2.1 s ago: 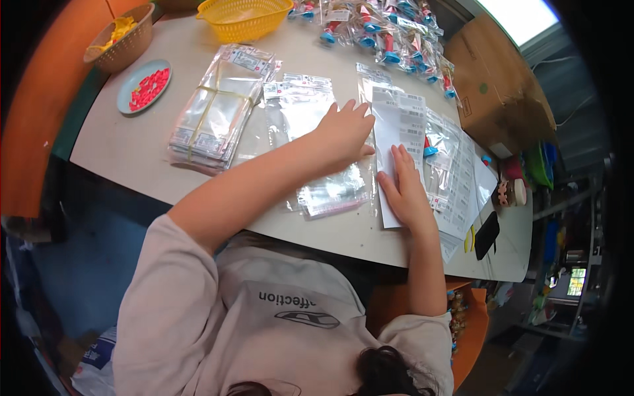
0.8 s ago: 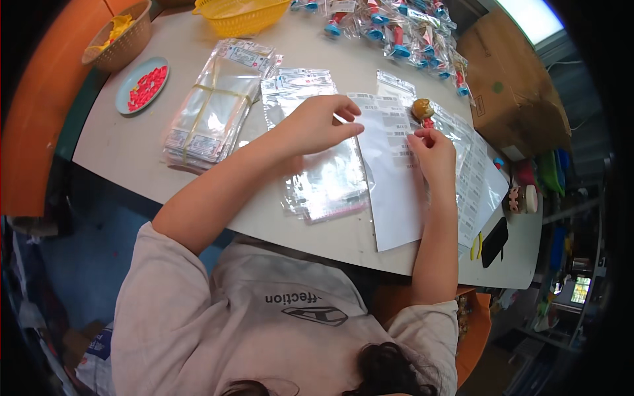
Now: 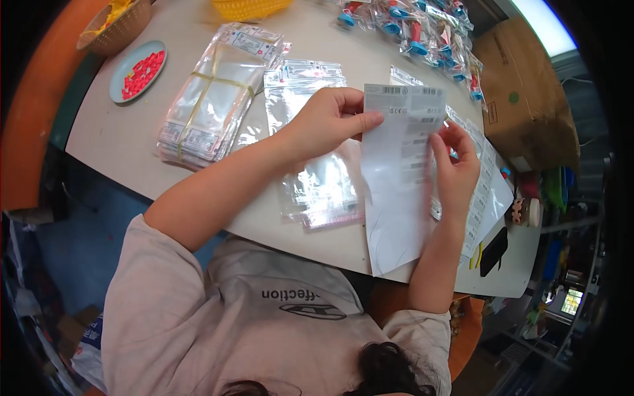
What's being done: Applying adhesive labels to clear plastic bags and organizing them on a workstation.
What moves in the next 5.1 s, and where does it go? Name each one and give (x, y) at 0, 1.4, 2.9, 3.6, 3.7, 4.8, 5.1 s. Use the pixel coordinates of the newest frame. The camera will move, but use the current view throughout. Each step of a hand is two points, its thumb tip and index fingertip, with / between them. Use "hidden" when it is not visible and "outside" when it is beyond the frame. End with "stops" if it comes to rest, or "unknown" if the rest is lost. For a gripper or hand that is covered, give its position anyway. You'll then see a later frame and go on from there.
white label backing sheet: (398, 176) (386, 195) (396, 186) (404, 184) (403, 184) (398, 184) (401, 188)
white barcode label: (386, 100) (379, 112) hidden hidden hidden (383, 116) (379, 117)
left hand: (382, 116)/(381, 113) (372, 139)/(373, 146) (372, 136)/(372, 140) (387, 131)/(380, 136) (387, 132)/(380, 136) (380, 117)/(385, 115) (390, 126)/(388, 101)
right hand: (439, 136)/(446, 123) (387, 140)/(387, 128) (469, 133)/(465, 126) (487, 147)/(481, 135) (485, 146)/(479, 134) (400, 149)/(411, 127) (435, 132)/(439, 120)

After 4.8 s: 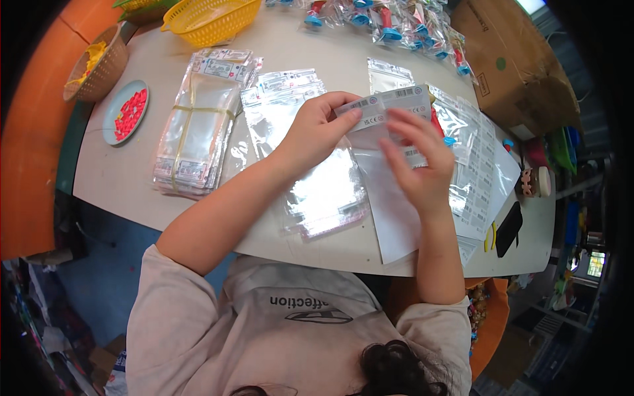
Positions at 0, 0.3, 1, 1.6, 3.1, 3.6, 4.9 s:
white barcode label: (363, 112) (358, 114) (375, 110) (376, 110) (366, 118) (370, 117) (360, 134)
white barcode label: (413, 160) (413, 159) (411, 170) (410, 171) (404, 173) (403, 174) hidden
left hand: (360, 114)/(366, 110) (370, 121)/(364, 96) (367, 129)/(345, 97) (363, 132)/(358, 95) (358, 138)/(367, 127) (349, 119)/(350, 117) (308, 202)/(274, 134)
right hand: (386, 142)/(392, 118) (419, 117)/(422, 104) (431, 114)/(427, 107) (430, 114)/(426, 109) (419, 116)/(416, 112) (418, 118)/(415, 112) (384, 128)/(376, 130)

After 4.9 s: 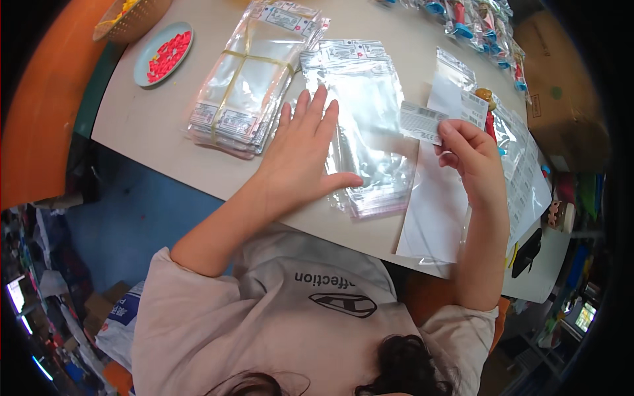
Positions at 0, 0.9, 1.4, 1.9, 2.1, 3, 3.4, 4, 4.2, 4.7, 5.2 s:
white label backing sheet: (438, 180) (438, 180) (438, 180) (438, 180) (438, 180) (438, 180) (438, 180) (438, 180) (438, 180) (438, 180) (459, 181)
white barcode label: (421, 123) (417, 117) (390, 131) (404, 114) (410, 112) (380, 141) (374, 141) (373, 138) stops
left hand: (355, 180)/(332, 102) (379, 141)/(375, 97) (372, 132)/(370, 134) (365, 150)/(352, 89) (358, 189)/(357, 108) (359, 205)/(346, 107) (359, 213)/(348, 107) (354, 209)/(347, 108) (353, 209)/(346, 108) (355, 212)/(346, 107) (352, 201)/(342, 105)
right hand: (447, 124)/(437, 124) (442, 122)/(431, 120) (419, 133)/(413, 128) (428, 123)/(422, 123) (434, 115)/(422, 114) (400, 138)/(398, 144) (397, 142)/(395, 144) (393, 140)/(392, 144) (390, 142)/(393, 145) (397, 138)/(408, 117) (480, 133)/(480, 128)

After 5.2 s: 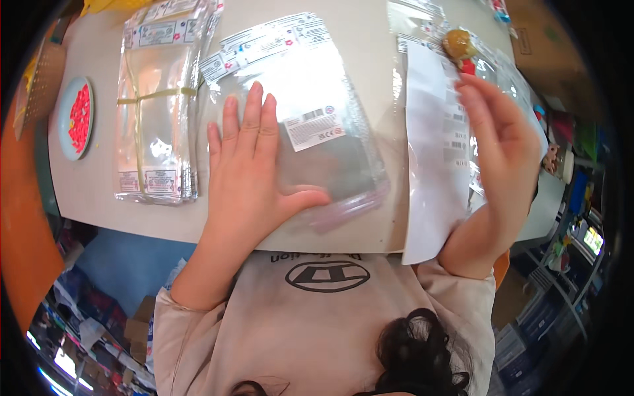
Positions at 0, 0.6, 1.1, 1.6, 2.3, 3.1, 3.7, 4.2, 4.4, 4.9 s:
white label backing sheet: (436, 153) (417, 169) (424, 160) (367, 98) (352, 91) (356, 106) (357, 103) (393, 103) (383, 117) (377, 120)
white barcode label: (456, 152) (438, 172) (451, 181) (406, 97) (381, 79) (389, 92) (386, 95) (528, 82) (449, 77) (367, 97)
left hand: (315, 195)/(270, 97) (387, 157)/(372, 78) (407, 126)/(344, 54) (358, 72)/(363, 69) (364, 99)/(327, 40) (370, 100)/(337, 48) (374, 104)/(344, 49) (394, 105)/(359, 46) (394, 92)/(332, 21) (364, 96)/(351, 63)
right hand: (459, 100)/(459, 86) (448, 136)/(459, 123) (472, 127)/(466, 116) (404, 123)/(423, 91) (378, 123)/(380, 99) (397, 115)/(394, 98) (395, 118)/(395, 108) (537, 101)/(528, 88) (468, 98)/(475, 88) (414, 111)/(414, 86)

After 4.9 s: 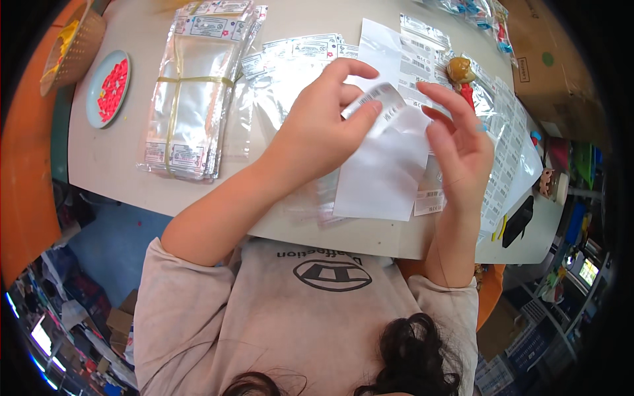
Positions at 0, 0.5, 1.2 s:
white label backing sheet: (386, 134) (386, 134) (414, 105)
white barcode label: hidden (322, 126) (346, 126)
white barcode label: (377, 108) (427, 88) (354, 57)
clear plastic bag with printed header: (295, 104) (318, 121) (341, 122)
left hand: (375, 105)/(367, 79) (289, 62)/(265, 47) (315, 81)/(286, 70)
right hand: (417, 122)/(417, 101) (440, 114)/(439, 86) (355, 157)/(377, 85)

